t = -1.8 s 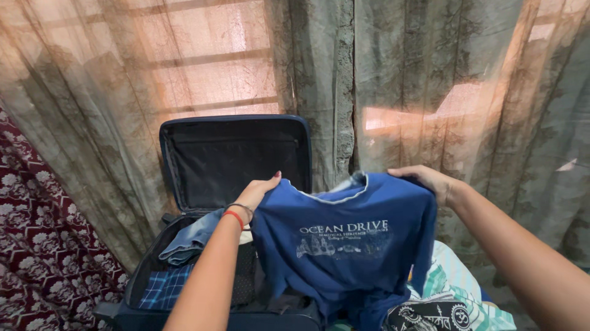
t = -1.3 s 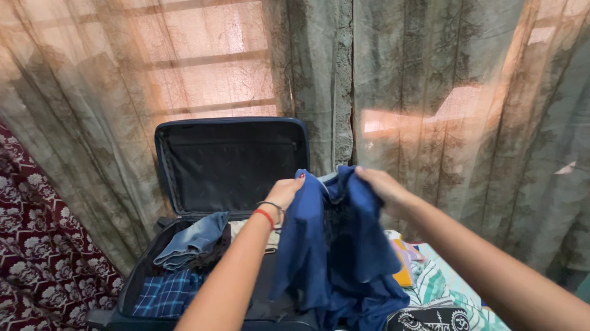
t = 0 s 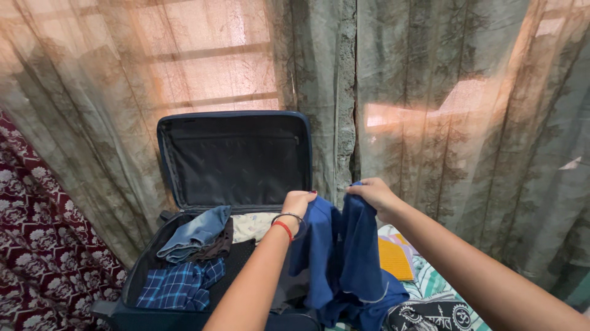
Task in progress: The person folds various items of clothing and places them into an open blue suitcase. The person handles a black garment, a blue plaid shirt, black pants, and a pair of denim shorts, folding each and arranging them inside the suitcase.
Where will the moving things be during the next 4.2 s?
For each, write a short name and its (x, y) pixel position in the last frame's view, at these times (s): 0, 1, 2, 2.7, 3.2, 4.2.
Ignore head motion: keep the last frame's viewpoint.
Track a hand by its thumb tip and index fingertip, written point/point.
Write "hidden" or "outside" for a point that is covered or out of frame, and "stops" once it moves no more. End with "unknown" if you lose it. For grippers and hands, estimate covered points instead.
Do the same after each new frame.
blue printed t-shirt: (343, 259) (335, 253) (345, 226) (327, 231) (324, 203) (339, 226)
left hand: (316, 194)/(318, 197) (327, 194)/(335, 186) (300, 191)/(306, 194) (315, 191)/(307, 182) (267, 151)/(273, 152) (298, 189)/(293, 193)
right hand: (347, 189)/(346, 192) (345, 193)/(335, 169) (358, 160)/(355, 151) (349, 182)/(341, 176) (344, 148)/(339, 145) (377, 163)/(374, 164)

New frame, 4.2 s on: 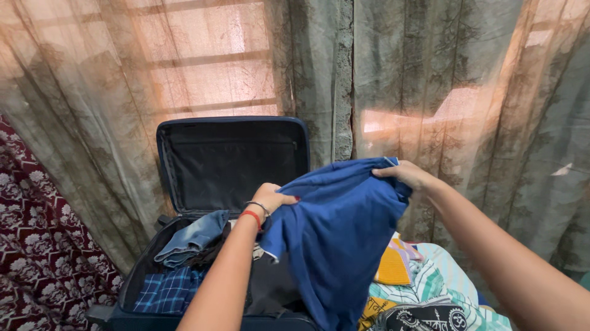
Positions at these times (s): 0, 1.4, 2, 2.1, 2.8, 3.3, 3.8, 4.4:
blue printed t-shirt: (336, 234) (322, 241) (331, 238) (328, 238) (318, 225) (333, 231) (340, 243) (332, 241)
left hand: (296, 198)/(291, 201) (292, 174)/(297, 176) (283, 177)/(284, 183) (285, 172)/(291, 176) (303, 176)/(302, 160) (300, 162)/(307, 158) (320, 197)/(324, 193) (312, 185)/(298, 183)
right hand: (374, 172)/(371, 173) (331, 229)/(325, 217) (347, 202)/(350, 206) (335, 203)/(336, 203) (327, 191)/(333, 176) (326, 190)/(322, 189) (344, 196)/(335, 185) (344, 183)/(345, 183)

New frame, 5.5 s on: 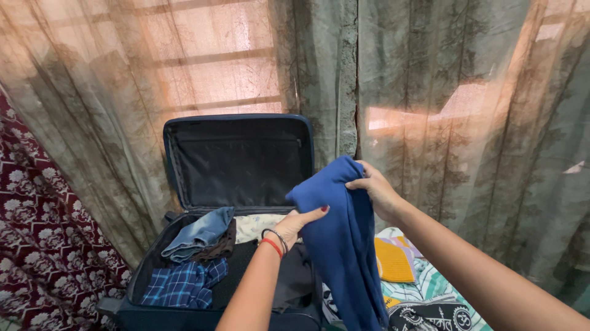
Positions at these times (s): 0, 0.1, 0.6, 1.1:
blue printed t-shirt: (341, 234) (341, 235) (328, 242) (341, 240)
left hand: (322, 207)/(326, 206) (323, 206)/(327, 203) (303, 181)/(310, 184) (322, 220)/(324, 209)
right hand: (349, 185)/(345, 166) (350, 183)/(350, 163) (338, 223)/(333, 213) (343, 204)/(340, 198)

